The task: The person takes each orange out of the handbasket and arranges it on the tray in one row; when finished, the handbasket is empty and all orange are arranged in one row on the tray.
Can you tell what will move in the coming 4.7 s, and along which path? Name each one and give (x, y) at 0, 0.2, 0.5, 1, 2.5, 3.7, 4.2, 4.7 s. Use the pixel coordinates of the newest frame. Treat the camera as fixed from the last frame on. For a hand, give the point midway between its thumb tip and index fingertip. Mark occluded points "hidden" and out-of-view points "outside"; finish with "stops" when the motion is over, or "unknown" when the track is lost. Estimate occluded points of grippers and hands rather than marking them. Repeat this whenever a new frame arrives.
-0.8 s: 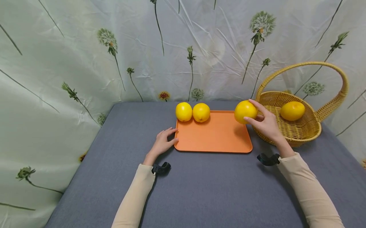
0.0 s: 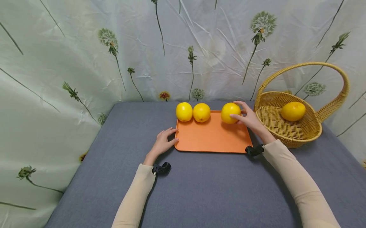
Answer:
orange: (230, 113) (228, 113) (224, 114) (224, 111) (219, 111) stops
right hand: (232, 108) (229, 108) (225, 108) (226, 104) (222, 104) (249, 99) (264, 98) (289, 95)

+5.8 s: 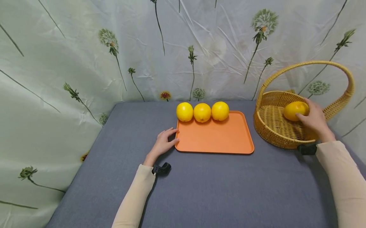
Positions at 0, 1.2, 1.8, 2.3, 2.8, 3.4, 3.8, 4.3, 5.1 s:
orange: (296, 111) (290, 115) (287, 118) (287, 116) (285, 113) (279, 109) (267, 110) (246, 111) (237, 116)
right hand: (301, 103) (291, 111) (289, 113) (289, 110) (289, 106) (284, 103) (271, 103) (248, 105) (236, 110)

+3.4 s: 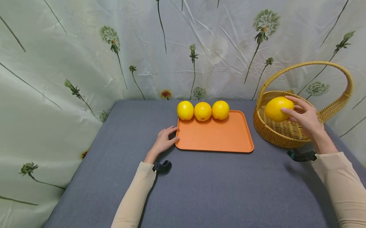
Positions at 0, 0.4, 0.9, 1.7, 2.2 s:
orange: (279, 109) (267, 109) (248, 110) (238, 116) (239, 112)
right hand: (284, 103) (271, 103) (249, 104) (236, 110) (239, 105)

